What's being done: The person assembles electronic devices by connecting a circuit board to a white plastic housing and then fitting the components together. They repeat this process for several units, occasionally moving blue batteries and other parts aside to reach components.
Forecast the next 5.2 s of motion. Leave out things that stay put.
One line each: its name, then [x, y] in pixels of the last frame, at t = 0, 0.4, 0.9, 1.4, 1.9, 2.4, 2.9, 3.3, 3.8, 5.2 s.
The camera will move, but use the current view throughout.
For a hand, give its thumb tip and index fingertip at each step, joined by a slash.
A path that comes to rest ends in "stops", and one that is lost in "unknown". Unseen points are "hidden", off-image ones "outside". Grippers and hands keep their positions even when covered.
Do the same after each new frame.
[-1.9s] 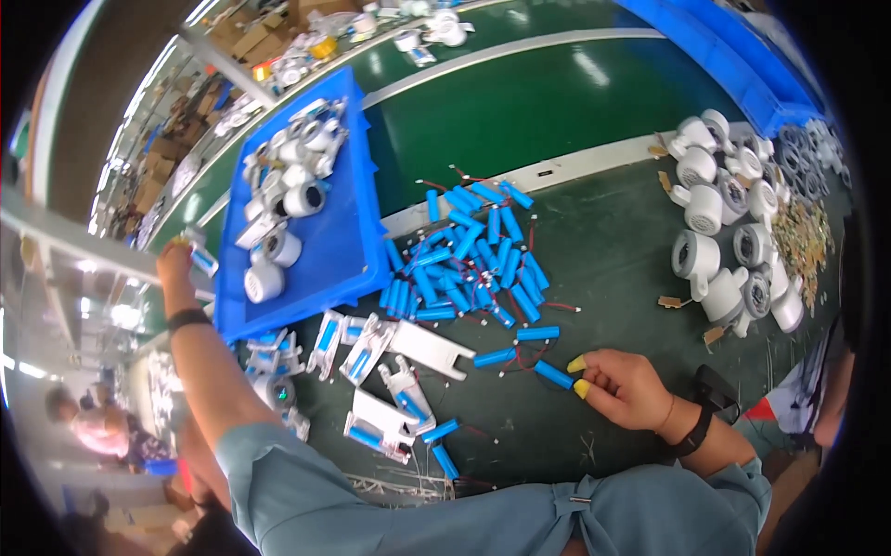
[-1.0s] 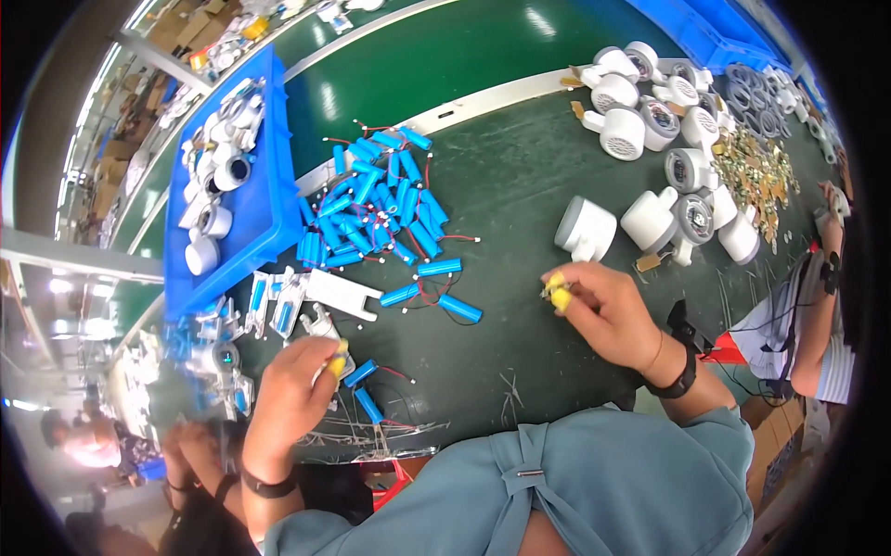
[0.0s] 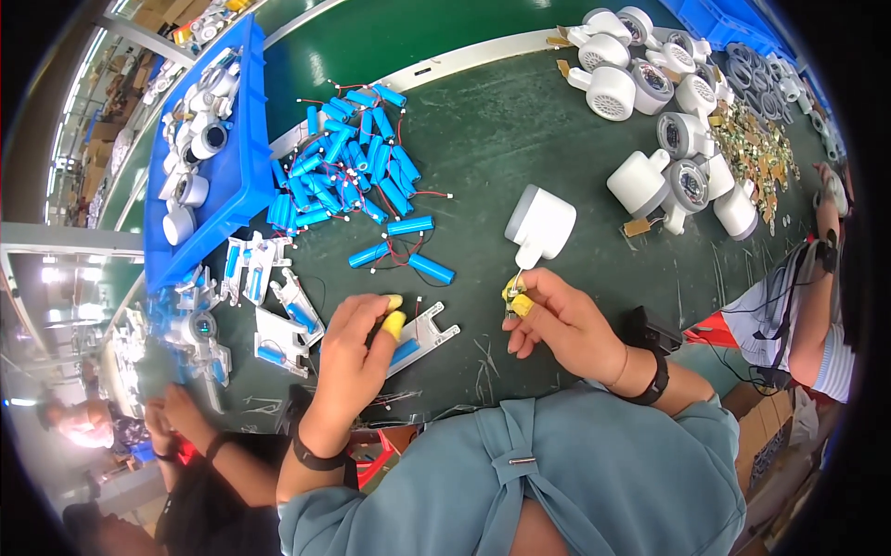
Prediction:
white fan head with wired circuit board: [540, 222] [533, 236] [525, 239] [521, 244] [522, 242] [525, 240] [526, 237] [526, 239] [526, 241] [526, 246]
white handle shell with blue battery: [415, 342] [431, 342] [474, 365] [483, 358] [487, 362] [488, 354] [484, 345] [487, 340] [492, 344] [444, 329]
blue plastic tray of parts: [207, 156] [207, 156] [207, 156] [207, 156] [207, 156] [207, 156] [207, 156] [207, 156] [207, 156] [240, 124]
left hand: [379, 328]/[388, 301] [418, 326]/[423, 310] [457, 345]/[462, 329] [463, 343]/[468, 320] [470, 339]/[469, 317] [470, 328]/[471, 308] [467, 322]/[473, 308] [467, 330]/[470, 308] [474, 333]/[480, 318] [318, 151]/[293, 150]
right hand: [519, 305]/[507, 298] [508, 319]/[500, 330] [505, 330]/[500, 341] [506, 335]/[504, 338] [507, 329]/[501, 322] [504, 326]/[499, 318] [502, 324]/[496, 315] [502, 326]/[498, 316] [506, 324]/[501, 313] [498, 330]/[497, 329]

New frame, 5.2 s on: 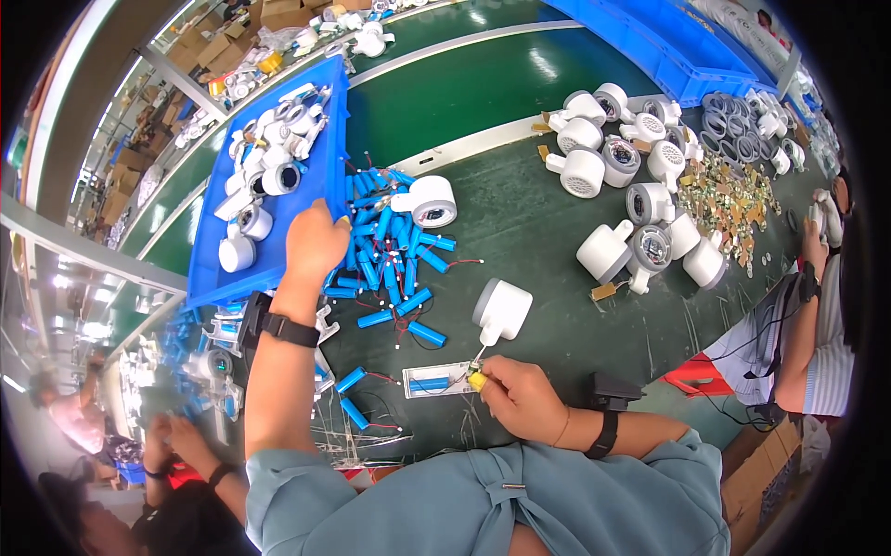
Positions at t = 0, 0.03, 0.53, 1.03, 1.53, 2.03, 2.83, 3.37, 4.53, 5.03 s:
white fan head with wired circuit board: [503, 309] [503, 309] [502, 309] [501, 313] [500, 315] [503, 306] [501, 313] [502, 329] [516, 355] [516, 354]
white handle shell with blue battery: [437, 381] [437, 381] [437, 381] [437, 381] [437, 381] [437, 381] [436, 389] [435, 394] [454, 408] [453, 407]
blue plastic tray of parts: [274, 188] [275, 186] [285, 173] [285, 173] [310, 165] [356, 156] stops
pile of blue batteries: [386, 243] [386, 243] [414, 239] [444, 261] stops
left hand: [341, 222]/[319, 218] [346, 218]/[324, 215] [416, 159]/[398, 146] [359, 225]/[339, 195] [407, 201]/[387, 207] [454, 214]/[450, 184] [445, 388]/[440, 360] [443, 386]/[436, 365] [462, 409]/[463, 387] [462, 410]/[463, 388]
right hand: [483, 381]/[484, 381] [483, 382]/[484, 381] [486, 380]/[483, 380] [486, 393]/[486, 390] [485, 389]/[484, 388] [490, 386]/[483, 386] [512, 367]/[499, 357] [512, 361]/[518, 299] [524, 377]/[522, 321] [524, 378]/[523, 321]

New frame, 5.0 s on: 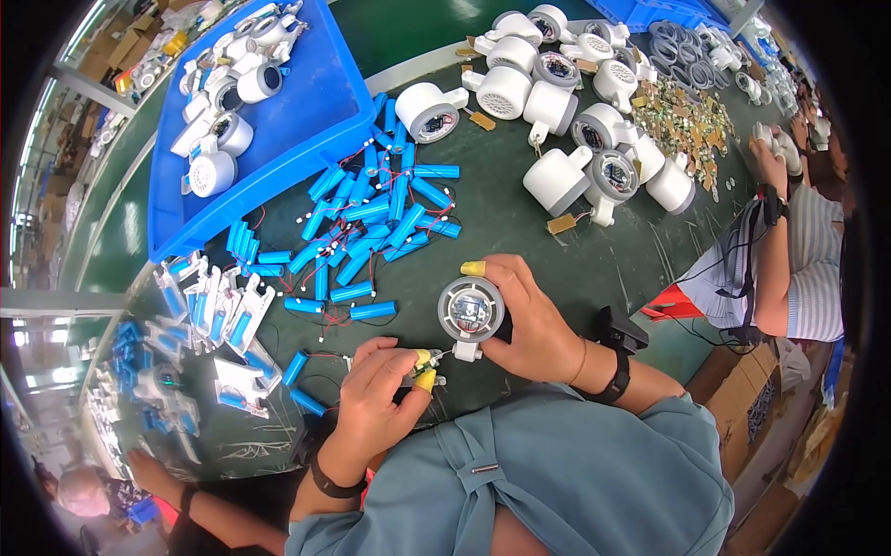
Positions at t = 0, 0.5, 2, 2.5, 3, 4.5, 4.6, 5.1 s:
white fan head with wired circuit board: [472, 309] [472, 310] [468, 313] [467, 314] hidden [127, 229] [136, 218] [125, 255]
white handle shell with blue battery: [412, 378] [412, 378] [412, 370] [414, 371] hidden [132, 261] [133, 260] [138, 254]

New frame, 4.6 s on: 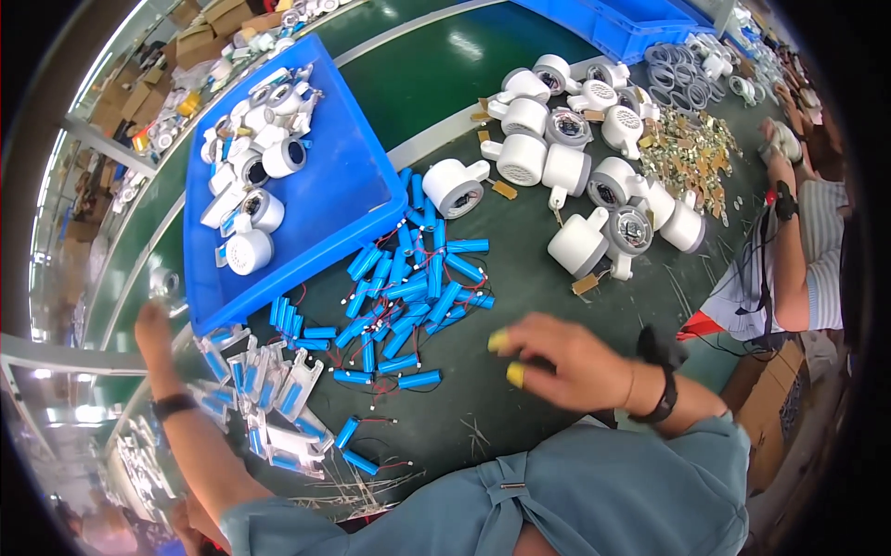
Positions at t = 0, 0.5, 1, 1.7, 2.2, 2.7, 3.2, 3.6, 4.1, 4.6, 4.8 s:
white fan head with wired circuit board: [167, 285] [172, 348] stops
white handle shell with blue battery: [168, 329] [185, 342] stops
white fan head with wired circuit board: [452, 188] [459, 184] [514, 254] [475, 356] [486, 323] [484, 322] [484, 326] [485, 327] [484, 329] [483, 335] [479, 337]
white handle shell with blue battery: [297, 386] [297, 386] [297, 386] [316, 389] [347, 404] [402, 465] [488, 437] [486, 435] [481, 433] [470, 442] [479, 450]
blue battery with wire lead: [361, 463] [361, 463] [440, 450] [412, 388] stops
left hand: [161, 309]/[154, 299] [320, 440]/[314, 421] [326, 429]/[315, 405] [297, 380]/[292, 374] [339, 408]/[341, 394] [373, 462]/[387, 450] [465, 425]/[469, 408] [465, 423]/[465, 405] [458, 422]/[459, 404] [470, 425]/[459, 399] [477, 417]/[461, 394]
right hand: [519, 381]/[501, 350] [493, 185]/[482, 170] [534, 304]/[510, 294] [449, 430]/[432, 419] [497, 396]/[479, 384] [499, 402]/[488, 409] [504, 415]/[494, 411] [501, 415]/[493, 410] [487, 405]/[488, 404] [505, 419]/[484, 409] [536, 384]/[512, 368]

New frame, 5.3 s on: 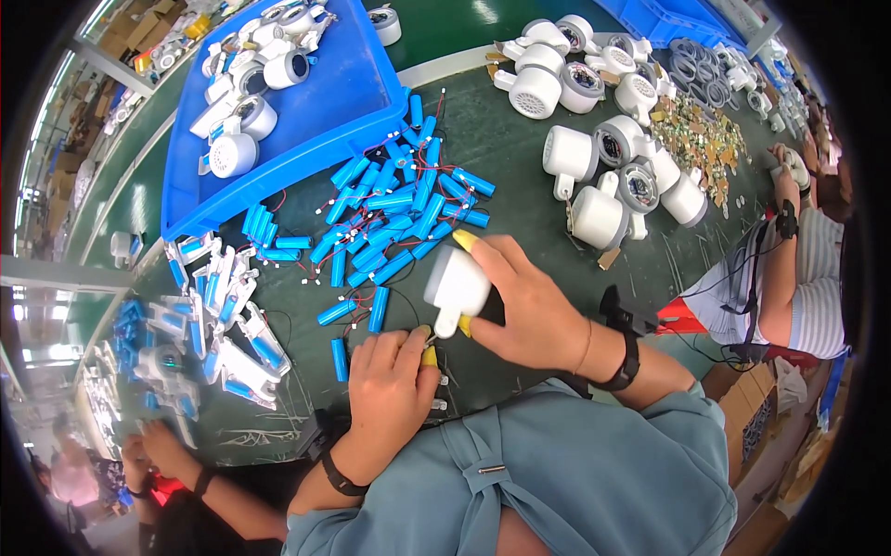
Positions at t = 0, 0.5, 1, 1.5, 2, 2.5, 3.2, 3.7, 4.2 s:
white fan head with wired circuit board: [458, 282] [483, 301] [489, 307] [486, 310] [452, 346] [445, 90] outside stops
white handle shell with blue battery: [434, 392] [369, 367] [373, 364] [371, 364] [395, 420] [355, 110] outside stops
white fan head with wired circuit board: [384, 25] [384, 25] [384, 25] [384, 25] [384, 25] [384, 25] [367, 44] [421, 76] [430, 324]
left hand: [423, 365]/[423, 334] [434, 377]/[441, 339] [436, 380]/[444, 341] [435, 381]/[445, 343] [412, 430]/[431, 395] [426, 32]/[418, 34] [379, 10]/outside [424, 72]/[448, 25] [430, 379]/[452, 352]
right hand: [474, 320]/[466, 243] [493, 337]/[495, 267] [499, 336]/[497, 270] [498, 336]/[494, 272] [480, 386]/[449, 312] [457, 282]/[453, 243] [458, 306]/[449, 275] [490, 244]/[476, 222] [507, 334]/[494, 289]

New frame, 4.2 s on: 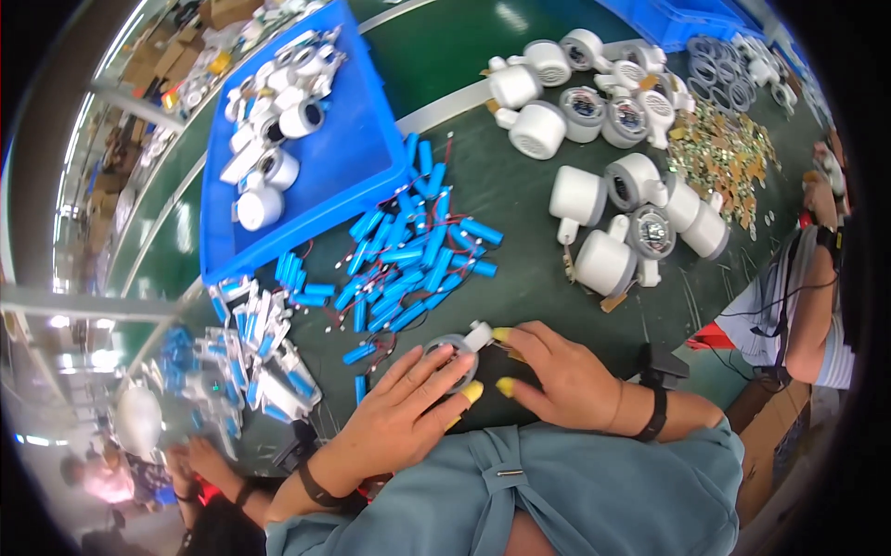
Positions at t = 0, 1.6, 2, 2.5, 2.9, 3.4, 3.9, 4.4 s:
white fan head with wired circuit board: [450, 361] [437, 312] [435, 312] [435, 311] [431, 313] [414, 327] [429, 311] [438, 315]
white handle shell with blue battery: hidden [314, 335] [317, 369] [423, 444] [433, 426] stops
left hand: [441, 416]/[460, 395] [338, 346]/[328, 339] [300, 369]/[295, 356] [410, 423]/[419, 409] [424, 414]/[425, 391] [419, 421]/[423, 414] [410, 413]/[415, 400] [416, 413]/[424, 404]
right hand: [515, 378]/[503, 337] [462, 401]/[451, 394] [464, 403]/[450, 394] [452, 400]/[444, 393] [449, 403]/[442, 396] [440, 401]/[440, 412] [449, 402]/[439, 408] [451, 407]/[443, 408]

